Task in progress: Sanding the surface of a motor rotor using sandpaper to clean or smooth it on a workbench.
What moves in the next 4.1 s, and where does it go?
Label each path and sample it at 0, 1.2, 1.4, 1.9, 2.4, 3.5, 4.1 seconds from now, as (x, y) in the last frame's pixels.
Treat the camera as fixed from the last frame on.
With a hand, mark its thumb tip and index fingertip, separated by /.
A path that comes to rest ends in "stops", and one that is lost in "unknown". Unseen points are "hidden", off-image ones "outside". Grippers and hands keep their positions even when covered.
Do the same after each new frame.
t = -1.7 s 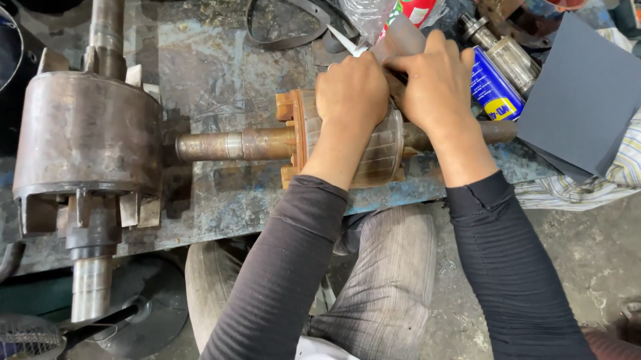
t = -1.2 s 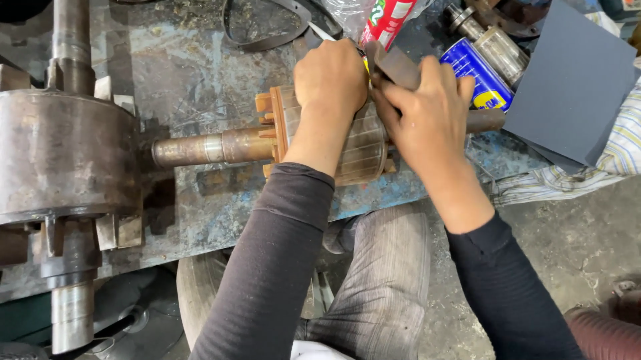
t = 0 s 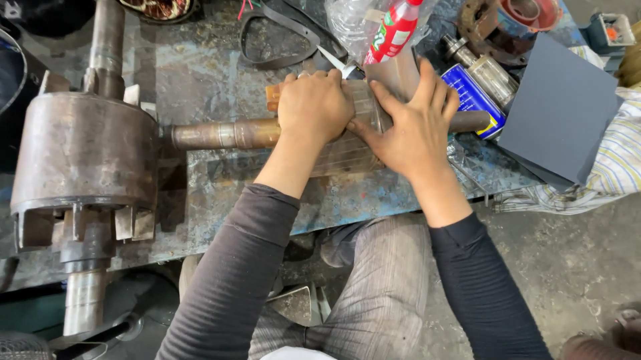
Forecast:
folded piece of used sandpaper: (395, 78) (383, 64) (380, 63) (390, 137) (393, 109) (370, 67) (390, 128)
left hand: (342, 86)/(333, 89) (334, 81)/(330, 81) (339, 76)/(329, 77) (332, 78)/(333, 76) (338, 75)/(333, 80) (354, 78)/(335, 80) (334, 66)/(331, 67)
right hand: (350, 121)/(373, 84) (361, 85)/(361, 82) (355, 79)/(361, 72) (363, 169)/(383, 130) (372, 135)/(376, 109) (360, 82)/(363, 80) (356, 160)/(384, 122)

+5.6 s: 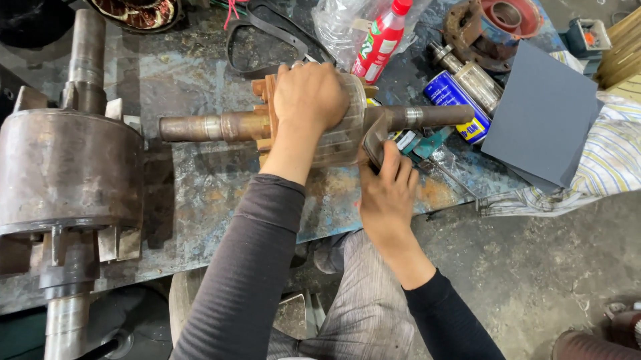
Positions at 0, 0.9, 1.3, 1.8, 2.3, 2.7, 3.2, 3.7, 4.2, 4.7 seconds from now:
rusty motor rotor with striped core: (317, 121) (320, 165) (318, 159) (317, 145) (309, 113) stops
folded piece of used sandpaper: (376, 142) (436, 181) (441, 197) (426, 204) (398, 142) (387, 100) (386, 62) (381, 137) (375, 132) (372, 129)
left hand: (329, 80)/(328, 86) (375, 183)/(367, 131) (372, 175)/(379, 156) (372, 148)/(364, 104) (333, 80)/(313, 69) (333, 80)/(315, 74) (325, 68)/(311, 77) (323, 63)/(310, 76) stops
right hand: (370, 191)/(364, 154) (429, 212)/(443, 157) (432, 218)/(449, 187) (403, 204)/(444, 180) (364, 144)/(441, 115) (355, 103)/(428, 67) (355, 72)/(424, 28) (353, 140)/(419, 103) (359, 126)/(420, 94) (360, 129)/(394, 84)

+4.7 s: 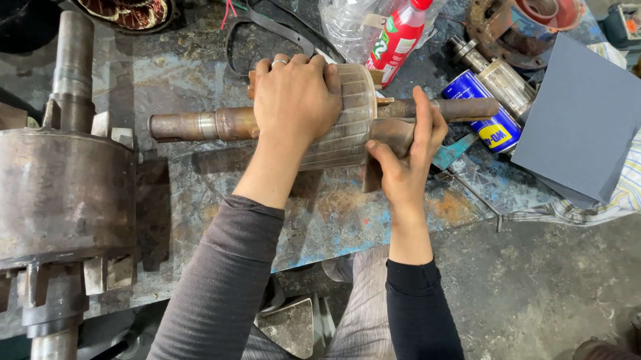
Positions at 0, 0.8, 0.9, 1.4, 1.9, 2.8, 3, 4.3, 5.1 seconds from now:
rusty motor rotor with striped core: (320, 118) (321, 117) (320, 116) (316, 111) (307, 176) stops
folded piece of used sandpaper: (389, 144) (380, 148) (381, 144) (382, 129) (389, 153) (536, 251) (541, 252) outside outside
left hand: (333, 66)/(317, 81) (334, 70)/(318, 75) (333, 67)/(314, 74) (332, 60)/(312, 73) (315, 269)/(327, 288) outside outside outside outside
right hand: (375, 143)/(416, 93) (366, 119)/(406, 84) (372, 118)/(405, 85) (372, 87)/(392, 71) (399, 106)/(419, 96) (597, 216)/(555, 198) (595, 199)/(558, 188) outside outside/(530, 348)

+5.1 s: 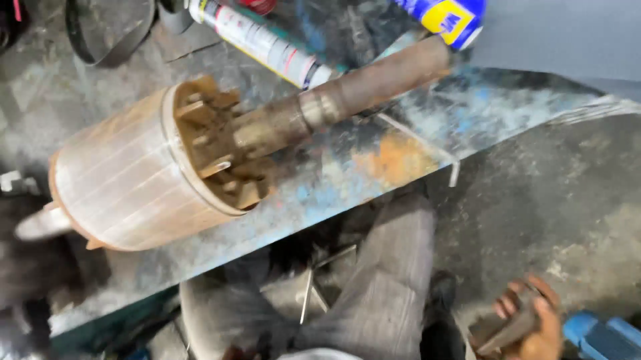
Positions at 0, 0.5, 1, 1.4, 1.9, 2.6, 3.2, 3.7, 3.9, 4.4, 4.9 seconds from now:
folded piece of used sandpaper: (506, 328) (445, 335) (528, 286) (537, 226) hidden hidden hidden hidden (631, 233) (597, 196) (471, 282)
left hand: (221, 342)/(236, 327) (259, 299)/(233, 306) (257, 301)/(254, 315) (247, 278)/(257, 277) (408, 291)/(381, 268) (401, 312)/(400, 303) unknown
right hand: (538, 302)/(537, 280) (436, 321)/(434, 315) (529, 266)/(485, 256) (493, 227)/(448, 207) (497, 326)/(455, 276) outside/(422, 333) unknown

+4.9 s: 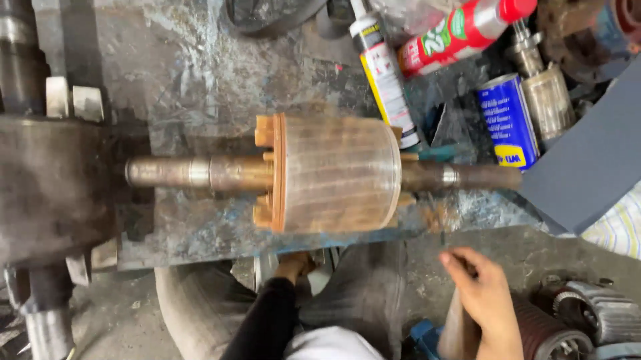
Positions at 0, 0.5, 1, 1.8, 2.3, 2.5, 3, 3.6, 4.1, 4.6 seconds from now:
rusty motor rotor with striped core: (335, 174) (335, 174) (335, 174) (335, 174) (335, 174) (335, 174) (334, 172) (332, 136) stops
folded piece of used sandpaper: (461, 320) (436, 317) outside (385, 273) (339, 298) (376, 309) (422, 273) (398, 197) (408, 183) (411, 155)
left hand: (323, 269)/(311, 271) (262, 242)/(264, 235) (248, 306)/(256, 297) (397, 295)/(399, 242) (353, 324)/(332, 260) (367, 328)/(385, 288) (383, 162)/(353, 143) (384, 100)/(341, 92) (383, 92)/(340, 85) (381, 97)/(339, 96)
right hand: (447, 255)/(444, 260) (458, 271)/(452, 268) outside/(519, 340) unknown

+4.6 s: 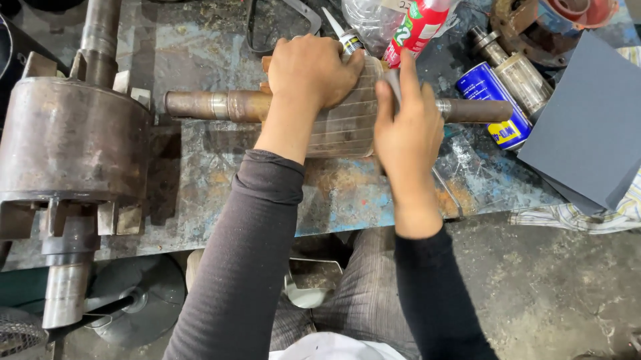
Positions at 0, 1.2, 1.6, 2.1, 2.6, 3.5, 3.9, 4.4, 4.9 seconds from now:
folded piece of used sandpaper: (395, 88) (398, 29) (408, 77) (388, 147) (396, 109) (393, 123) (380, 161) (398, 101) (378, 159)
left hand: (362, 52)/(332, 69) (359, 44)/(332, 60) (355, 47)/(330, 60) (356, 47)/(330, 61) (349, 55)/(335, 63) (346, 56)/(336, 61) (351, 52)/(335, 68) (346, 46)/(332, 64) (343, 45)/(326, 65)
right hand: (382, 84)/(405, 51) (383, 41)/(408, 5) (395, 70)/(429, 40) (378, 144)/(398, 126) (387, 98)/(410, 69) (385, 113)/(404, 87) (368, 160)/(389, 137) (387, 95)/(411, 70) (369, 158)/(387, 135)

